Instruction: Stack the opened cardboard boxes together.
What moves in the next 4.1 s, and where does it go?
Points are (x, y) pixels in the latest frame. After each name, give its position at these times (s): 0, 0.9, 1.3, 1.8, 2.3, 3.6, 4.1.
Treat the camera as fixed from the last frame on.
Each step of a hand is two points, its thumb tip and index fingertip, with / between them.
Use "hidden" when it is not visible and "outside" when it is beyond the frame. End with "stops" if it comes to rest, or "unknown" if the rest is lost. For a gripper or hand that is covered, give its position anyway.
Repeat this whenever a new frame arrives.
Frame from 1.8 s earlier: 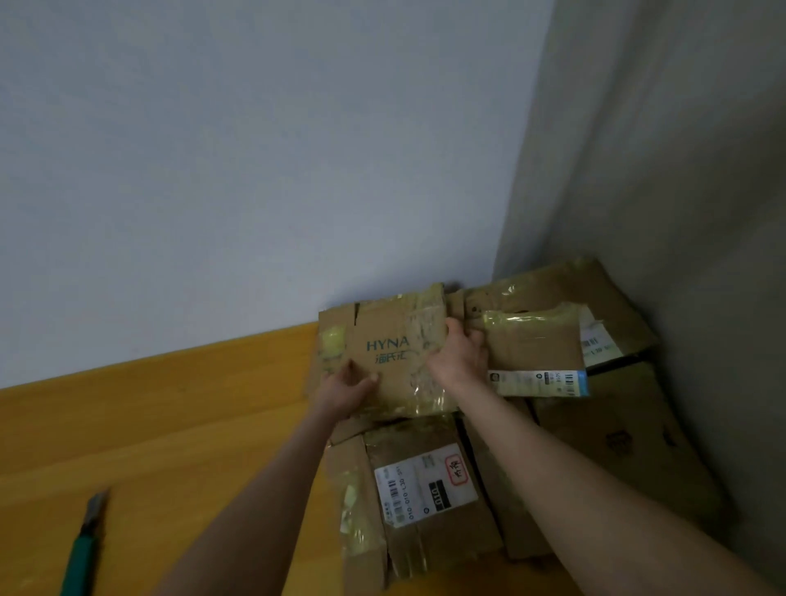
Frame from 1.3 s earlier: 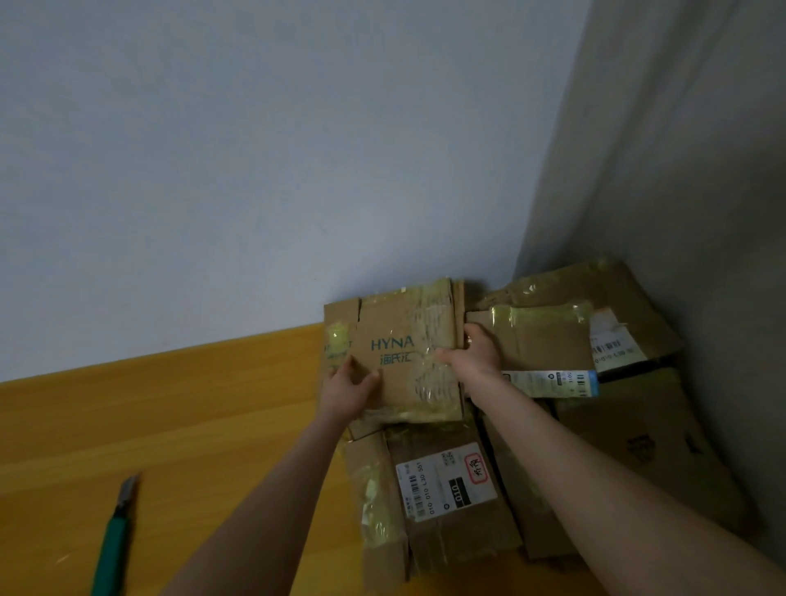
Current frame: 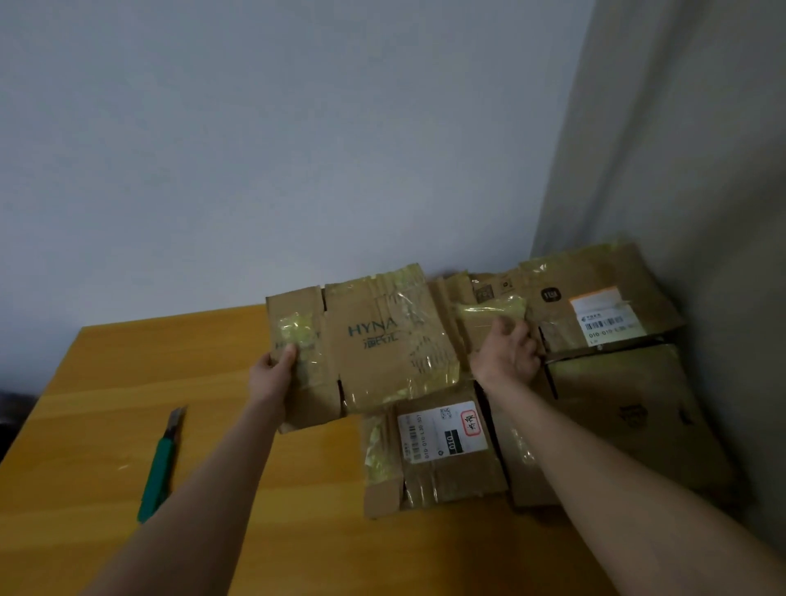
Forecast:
flattened HYNA cardboard box: (364, 347) (289, 346) (263, 358) (258, 355) (246, 343) (259, 361) (259, 361)
small flattened box with blue-edged label: (488, 322) (436, 281) (343, 310) (278, 349) (259, 341) (268, 339) hidden
plain flattened box with yellow tape patch: (415, 332) (415, 332) (415, 332) (415, 332) (415, 332) (406, 319) (280, 309)
flattened box with large red-stamped label: (432, 452) (432, 452) (432, 452) (432, 452) (432, 452) (432, 452) (275, 424)
left hand: (293, 343)/(285, 353) (220, 364)/(217, 376) (234, 342)/(233, 355) (266, 357)/(239, 355) (249, 355)/(218, 355) (370, 325)/(359, 330) (230, 316)/(211, 308)
right hand: (474, 357)/(499, 319) (469, 294)/(471, 291) (403, 320)/(409, 314) (308, 358)/(348, 332) (298, 349)/(335, 331) (432, 327)/(464, 309) (336, 322)/(353, 304)

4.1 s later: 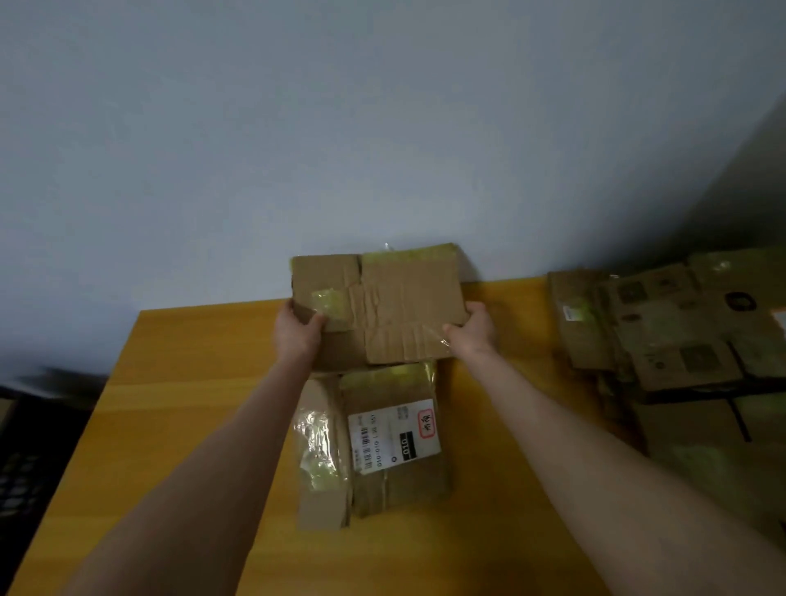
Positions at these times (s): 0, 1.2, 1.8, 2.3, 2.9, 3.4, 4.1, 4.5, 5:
plain flattened box with yellow tape patch: (378, 307) (428, 307) stops
flattened box with large red-stamped label: (372, 440) (340, 480) (367, 335) (374, 342) (370, 343) (373, 333) (329, 321) stops
flattened Mi box with orange-edged label: (712, 322) (712, 322) (712, 322) (712, 322) (712, 322) (712, 322) (688, 318) (679, 323) (656, 268)
left hand: (323, 314)/(297, 303) (294, 388)/(265, 374) (308, 322)/(298, 323) (332, 328)/(304, 343) (389, 404)/(384, 321) (393, 385)/(403, 315) (657, 321)/(634, 356) (672, 333)/(641, 336) (626, 260)/(619, 251)
right hand: (446, 326)/(462, 305) (371, 435)/(375, 429) (398, 328)/(444, 297) (389, 338)/(434, 325) (399, 345)/(449, 313) (424, 335)/(458, 309) (686, 334)/(706, 307) (741, 357)/(758, 328) outside

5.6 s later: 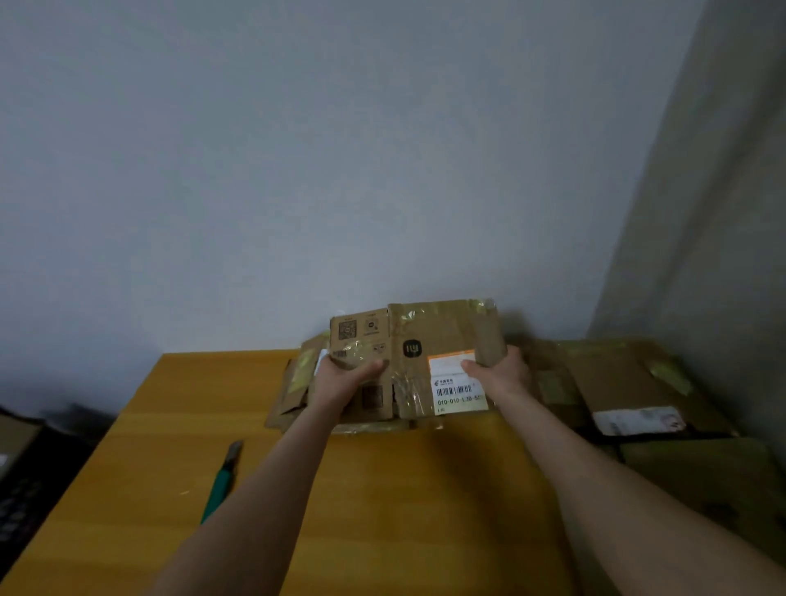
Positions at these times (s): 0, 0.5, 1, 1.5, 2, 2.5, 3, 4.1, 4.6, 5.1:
flattened Mi box with orange-edged label: (415, 360) (334, 353) (336, 367) (357, 362) (368, 356) (375, 358) (381, 359) (381, 359) (381, 359) hidden
flattened box with black printed logo: (694, 492) (694, 492) (694, 492) (694, 492) (694, 492) (694, 492) (694, 492) (572, 455) (447, 394) (400, 361)
left hand: (392, 361)/(361, 358) (303, 358)/(282, 333) (339, 385)/(334, 353) (336, 372)/(317, 370) (392, 428)/(388, 357) (386, 427)/(399, 364) (497, 407)/(490, 387) (526, 434)/(517, 427) (409, 386)/(382, 386) (367, 352)/(340, 326)
right hand: (461, 364)/(493, 352) (383, 361)/(403, 340) (364, 389)/(403, 357) (381, 381)/(440, 359) (376, 418)/(398, 352) (406, 428)/(420, 363) (515, 410)/(528, 369) (650, 431)/(685, 398) (527, 390)/(545, 379) (414, 345)/(440, 319)

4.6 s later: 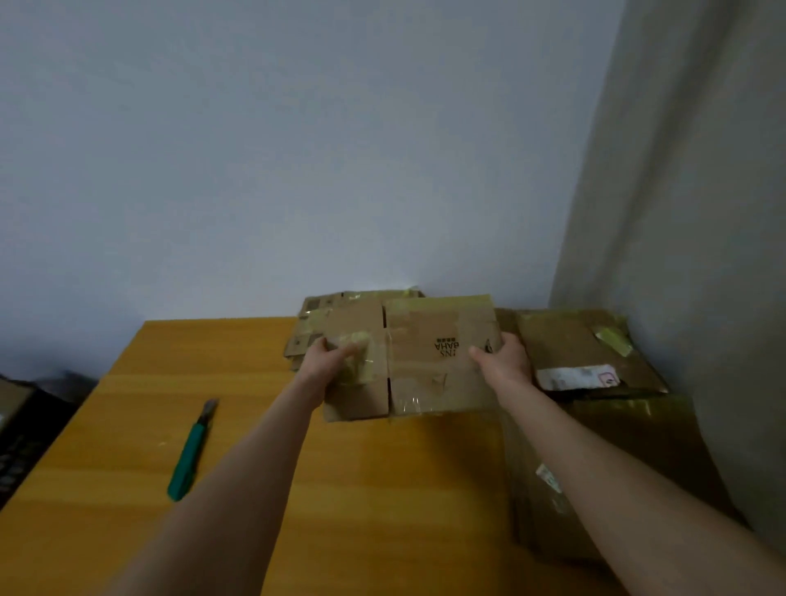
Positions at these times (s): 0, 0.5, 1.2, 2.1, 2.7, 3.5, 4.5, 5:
flattened box with black printed logo: (411, 358) (368, 325) (365, 336) (323, 329) stops
small creased box with red-stamped label strip: (587, 351) (587, 351) (587, 351) (581, 349) (495, 302) (362, 314) (355, 317) (357, 311)
left hand: (361, 342)/(340, 344) (332, 315)/(309, 292) (344, 374)/(357, 320) (545, 358)/(515, 356) (434, 312)/(441, 317) (350, 368)/(351, 308) (353, 361)/(349, 320) (488, 406)/(475, 377)
right hand: (469, 347)/(489, 337) (376, 309)/(403, 285) (362, 373)/(366, 315) (569, 373)/(586, 350) (525, 319)/(554, 308) (356, 364)/(368, 307) (356, 351)/(366, 319) (499, 398)/(511, 366)

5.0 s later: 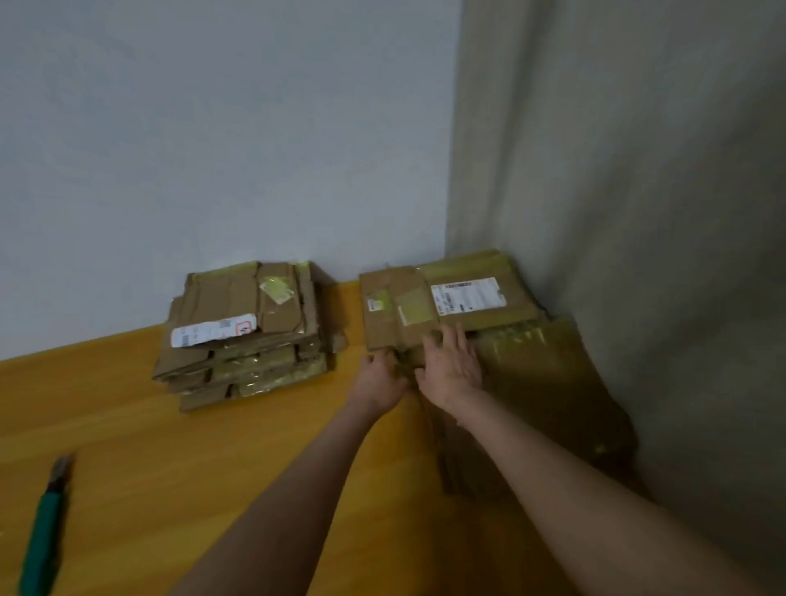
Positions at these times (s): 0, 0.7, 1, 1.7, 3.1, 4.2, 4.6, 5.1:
large flattened box with diagonal sticker: (528, 399) (510, 404) (443, 427) (402, 359) (427, 309) (428, 299) (440, 430) (434, 423)
flattened box with white shipping label: (461, 299) (461, 299) (461, 299) hidden (427, 310) (434, 309) hidden hidden
large flattened box with clear tape: hidden hidden (444, 461) (444, 461) (444, 461) (444, 461) (444, 461) (452, 445)
left hand: (407, 376)/(389, 347) (477, 419)/(450, 419) (387, 424)/(373, 431) (342, 360)/(329, 370) (383, 274)/(358, 279) (376, 284)/(367, 289) (415, 415)/(371, 410) (405, 438)/(381, 410)
right hand: (416, 364)/(422, 328) (514, 414)/(524, 382) (505, 418)/(538, 382) (496, 328)/(498, 317) (472, 277)/(498, 285) (504, 266)/(518, 265) (495, 418)/(520, 414) (502, 438)/(513, 401)

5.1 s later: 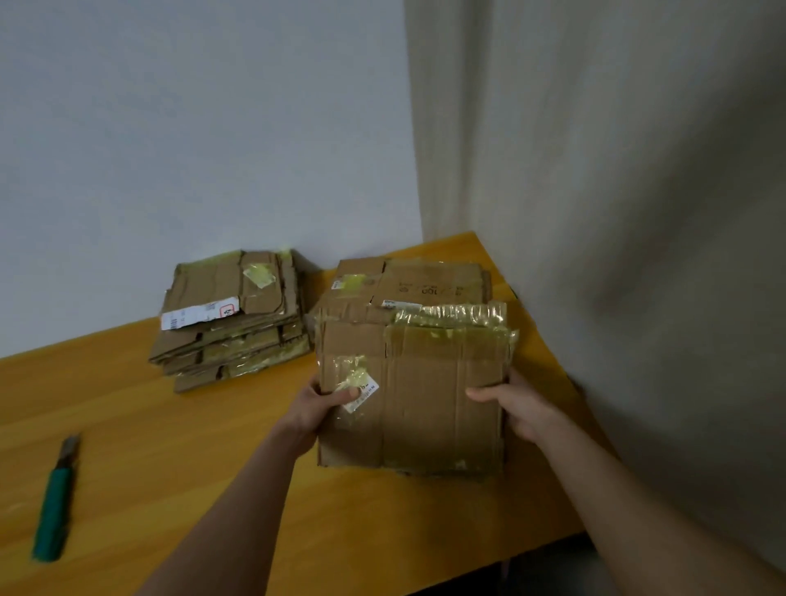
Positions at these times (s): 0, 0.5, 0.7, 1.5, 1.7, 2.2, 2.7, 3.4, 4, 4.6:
large flattened box with diagonal sticker: (413, 396) (394, 404) (375, 433) (304, 453) (237, 459) (249, 375) (239, 298) (397, 285) (408, 291) (418, 286)
large flattened box with clear tape: (424, 412) (400, 405) (384, 430) (315, 467) (254, 478) (266, 388) (272, 316) hidden hidden hidden
flattened box printed 100 with barcode: (403, 285) (403, 285) (403, 285) (350, 308) (349, 308) (385, 290) (431, 299) hidden hidden hidden
left hand: (367, 396)/(351, 377) (350, 410)/(331, 387) (330, 447)/(312, 418) (256, 426)/(250, 408) (183, 437)/(191, 420) (179, 362)/(186, 349) (152, 297)/(162, 295) (351, 278)/(329, 258) (375, 290)/(335, 288) (380, 288)/(358, 294)
right hand: (462, 397)/(477, 366) (451, 387)/(459, 363) (440, 423)/(447, 387) (435, 373)/(403, 355) (422, 369)/(403, 356) (386, 294)/(388, 305) (420, 280)/(419, 304) (435, 287)/(467, 283) (429, 282)/(475, 286) (448, 284)/(492, 285)

